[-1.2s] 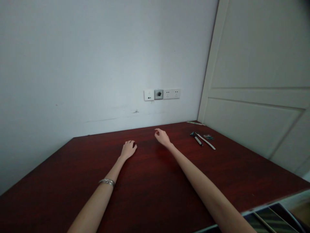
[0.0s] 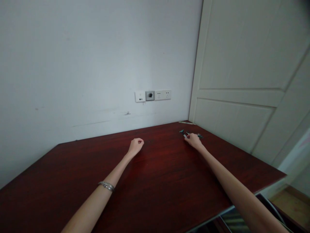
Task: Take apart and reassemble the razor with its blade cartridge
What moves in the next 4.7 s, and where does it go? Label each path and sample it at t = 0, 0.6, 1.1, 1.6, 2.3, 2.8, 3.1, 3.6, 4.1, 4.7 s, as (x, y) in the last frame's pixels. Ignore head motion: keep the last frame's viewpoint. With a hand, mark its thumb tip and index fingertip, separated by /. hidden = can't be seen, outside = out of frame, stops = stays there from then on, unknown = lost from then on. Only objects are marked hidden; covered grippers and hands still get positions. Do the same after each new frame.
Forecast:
gray and black razor handle: (186, 137) (157, 135) (136, 142) (125, 158) (127, 157) (129, 156) stops
white toothbrush: (188, 133) (188, 133) (188, 133) (191, 139) (188, 140) (147, 154) (138, 159) stops
dark razor blade cartridge: (182, 131) (151, 128) (134, 131) (128, 146) (128, 147) (130, 147) (130, 147) stops
left hand: (142, 142)/(145, 143) (157, 134)/(157, 137) (138, 137)/(137, 141) (130, 154)/(125, 157) (131, 153)/(127, 157) (131, 152)/(128, 157) (131, 153)/(128, 158) (131, 153)/(127, 159) (129, 145)/(128, 151) (127, 149)/(126, 154)
right hand: (185, 138)/(186, 138) (158, 140)/(156, 139) (175, 135)/(176, 136) (192, 139)/(195, 138) (188, 139)/(189, 139) (149, 154)/(149, 156) (139, 158)/(140, 157) (136, 158)/(139, 158) (175, 140)/(175, 137) (197, 136)/(200, 137)

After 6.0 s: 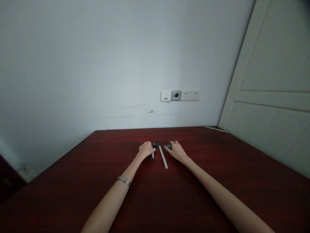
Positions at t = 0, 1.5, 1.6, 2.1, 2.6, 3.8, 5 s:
gray and black razor handle: (153, 154) (153, 154) (152, 153) (156, 146) (160, 146) (160, 155) (162, 156)
dark razor blade cartridge: (155, 144) (153, 145) (153, 144) (154, 133) (157, 133) (155, 143) (157, 146)
left hand: (154, 150)/(151, 150) (154, 150)/(152, 150) (153, 150)/(151, 150) (157, 141)/(155, 145) (160, 142)/(160, 146) (151, 134)/(160, 136) (155, 138)/(165, 140)
right hand: (166, 147)/(170, 143) (166, 147)/(169, 153) (165, 147)/(168, 152) (162, 145)/(160, 148) (161, 141)/(158, 146) (157, 146)/(155, 152) (158, 146)/(159, 153)

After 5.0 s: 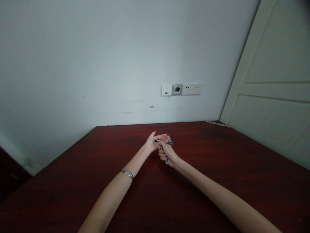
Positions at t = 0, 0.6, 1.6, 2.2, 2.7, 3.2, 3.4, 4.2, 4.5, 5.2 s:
gray and black razor handle: (163, 150) (163, 150) (164, 147) (164, 133) (161, 134) (158, 133) (158, 133) (156, 133) stops
white toothbrush: (164, 152) (164, 152) (164, 152) (164, 152) (164, 152) (163, 150) (163, 151) (173, 128) stops
dark razor blade cartridge: (158, 140) (155, 141) (150, 147) stops
left hand: (156, 132)/(166, 135) (154, 133)/(165, 135) (145, 132)/(152, 136) (154, 134)/(155, 134) (164, 138)/(164, 139) (161, 137)/(160, 137) (161, 137)/(161, 137) (158, 137)/(159, 134) stops
right hand: (159, 140)/(160, 147) (159, 139)/(160, 147) (162, 138)/(160, 145) (163, 129)/(163, 130) (161, 132)/(162, 131) (160, 148)/(162, 144) (161, 149)/(161, 144) (175, 131)/(170, 125) (177, 131)/(168, 124) (177, 131)/(167, 127)

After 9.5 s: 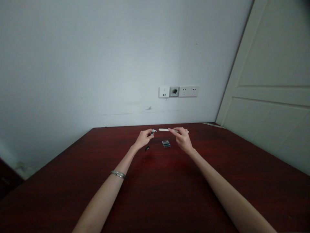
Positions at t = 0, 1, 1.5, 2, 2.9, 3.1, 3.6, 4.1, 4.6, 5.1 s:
white toothbrush: (172, 131) (172, 130) (171, 130) (174, 130) (170, 132) (171, 130) (168, 123) (170, 125) stops
right hand: (176, 133)/(168, 129) (177, 133)/(168, 130) (177, 133)/(168, 130) (178, 132)/(170, 128) (175, 134)/(166, 131) (175, 133)/(167, 128) (168, 125)/(164, 121) (170, 126)/(166, 124) stops

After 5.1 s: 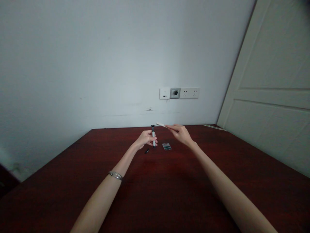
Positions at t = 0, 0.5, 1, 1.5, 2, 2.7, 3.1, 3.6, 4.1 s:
white toothbrush: (169, 128) (166, 128) (169, 125) (167, 138) (164, 140) (161, 143) (159, 143) (159, 137) (156, 146)
right hand: (170, 129)/(165, 125) (167, 130)/(162, 126) (170, 126)/(167, 122) (164, 131)/(163, 133) (162, 137)/(161, 139) (159, 140)/(158, 143) (157, 138)/(156, 142) (157, 135)/(157, 139) (154, 139)/(154, 142)

